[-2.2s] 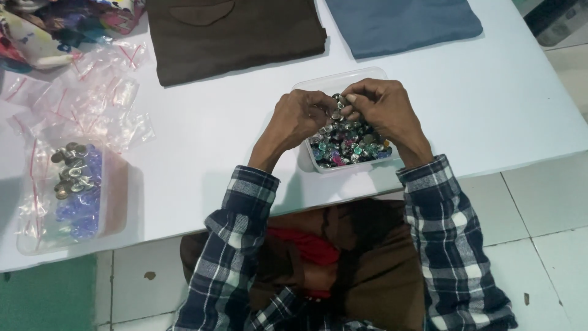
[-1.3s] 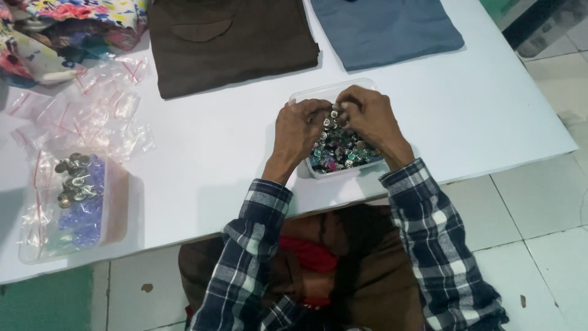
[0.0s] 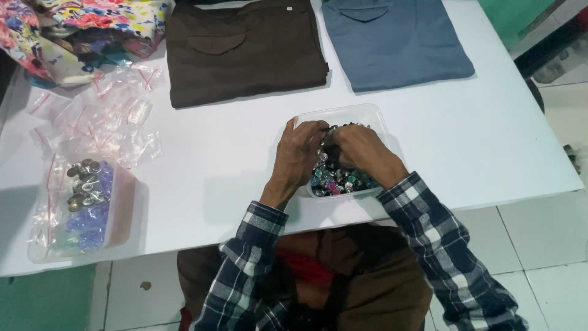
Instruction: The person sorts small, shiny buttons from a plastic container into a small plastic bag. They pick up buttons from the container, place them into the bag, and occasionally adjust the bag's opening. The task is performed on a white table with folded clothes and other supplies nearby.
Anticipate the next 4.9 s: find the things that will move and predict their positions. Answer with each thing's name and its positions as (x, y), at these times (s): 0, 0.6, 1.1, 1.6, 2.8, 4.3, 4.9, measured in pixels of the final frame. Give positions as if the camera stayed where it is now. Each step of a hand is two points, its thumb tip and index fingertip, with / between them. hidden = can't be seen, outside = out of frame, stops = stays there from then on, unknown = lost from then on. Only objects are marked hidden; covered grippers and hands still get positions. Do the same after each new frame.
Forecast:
left hand: (323, 135)/(329, 128) (327, 137)/(333, 130) (328, 137)/(333, 130) (237, 161)/(237, 154) (228, 169)/(229, 156) (235, 170)/(233, 158) (308, 158)/(311, 155)
right hand: (344, 154)/(340, 150) (345, 137)/(340, 128) (335, 136)/(332, 128) (243, 157)/(238, 156) (240, 168)/(237, 157) (244, 169)/(241, 156) (331, 150)/(330, 146)

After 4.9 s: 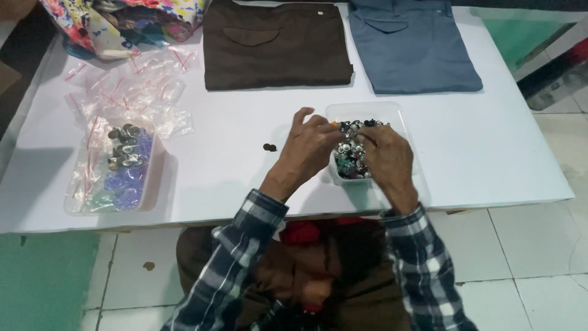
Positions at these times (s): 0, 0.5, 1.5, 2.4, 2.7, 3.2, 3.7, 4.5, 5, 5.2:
dark round button: hidden hidden hidden hidden hidden hidden hidden hidden (277, 146) (259, 156)
dark round button: hidden hidden hidden hidden hidden hidden hidden hidden (284, 144) (269, 155)
left hand: (338, 143)/(342, 140) (346, 122)/(346, 129) (351, 134)/(358, 133) (359, 134)/(365, 126) (364, 132)/(371, 119) (362, 131)/(365, 122) (359, 129)/(362, 121) (364, 127)/(368, 120) (277, 149)/(275, 142) (259, 157)/(257, 152)
right hand: (361, 136)/(359, 134) (369, 137)/(367, 140) (361, 143)/(360, 135) (370, 133)/(366, 127) (367, 130)/(367, 122) (382, 129)/(376, 123) (371, 144)/(369, 137) (372, 127)/(368, 117) (284, 153)/(278, 143) (267, 159)/(265, 153)

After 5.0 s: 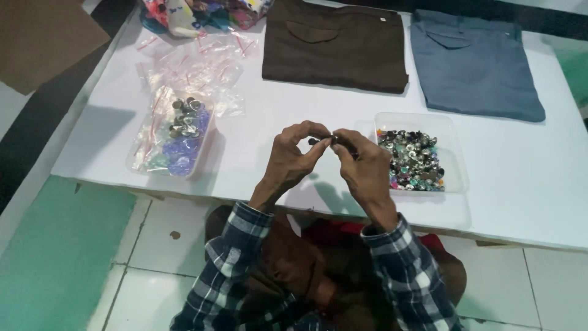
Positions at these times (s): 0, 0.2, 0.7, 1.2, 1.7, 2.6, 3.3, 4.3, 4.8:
dark round button: (330, 139) (307, 147) stops
dark round button: (334, 139) (313, 148) stops
left hand: (331, 141)/(330, 134) (307, 147)/(306, 142) (303, 147)/(306, 138) (304, 147)/(304, 132) (310, 142)/(303, 125) (397, 156)/(393, 157) (401, 149)/(411, 141) (411, 137)/(419, 131) (415, 132)/(422, 129)
right hand: (336, 147)/(333, 136) (313, 151)/(313, 145) (312, 148)/(319, 133) (313, 148)/(319, 134) (317, 151)/(325, 136) (422, 155)/(420, 152) (423, 152)/(416, 148) (419, 152)/(416, 143) (430, 133)/(421, 139)

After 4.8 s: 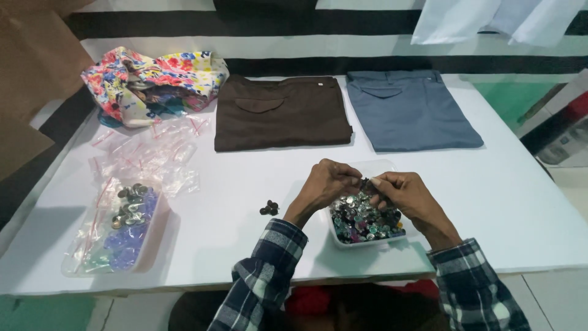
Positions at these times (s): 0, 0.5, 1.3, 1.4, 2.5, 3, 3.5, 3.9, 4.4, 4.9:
dark round button: hidden hidden (314, 187) (287, 198) (261, 218) stops
dark round button: hidden hidden (318, 187) (292, 199) (270, 218) stops
left hand: (358, 183)/(364, 178) (359, 183)/(363, 175) (309, 191)/(313, 182) (282, 201)/(283, 190) (260, 224)/(254, 214) (264, 225)/(255, 216) (335, 210)/(342, 204) (335, 202)/(344, 198) (342, 199)/(347, 195) (347, 198)/(350, 192)
right hand: (372, 181)/(367, 188) (364, 179)/(360, 183) (317, 185)/(313, 178) (291, 197)/(290, 192) (270, 221)/(272, 213) (270, 219)/(275, 209) (365, 208)/(351, 200) (357, 202)/(351, 198) (359, 197)/(353, 193) (358, 197)/(352, 193)

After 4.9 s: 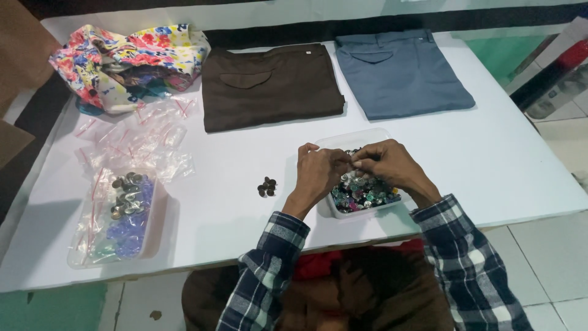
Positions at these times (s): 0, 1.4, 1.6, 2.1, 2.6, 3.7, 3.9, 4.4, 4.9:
dark round button: hidden hidden hidden hidden hidden (346, 153) (315, 153) (253, 202) (256, 201)
dark round button: hidden hidden hidden hidden hidden (351, 152) (342, 149) (269, 205) (267, 200)
left hand: (345, 167)/(348, 161) (339, 167)/(345, 165) (338, 166)/(344, 164) (338, 168)/(345, 164) (338, 168)/(344, 163) (343, 158)/(345, 150) (314, 157)/(314, 151) (253, 204)/(251, 200) (257, 205)/(254, 198)
right hand: (356, 165)/(350, 162) (360, 175)/(353, 168) (367, 175)/(362, 172) (364, 171)/(358, 169) (355, 173)/(352, 164) (353, 151)/(354, 144) (346, 149)/(345, 142) (274, 206)/(272, 202) (269, 202)/(271, 190)

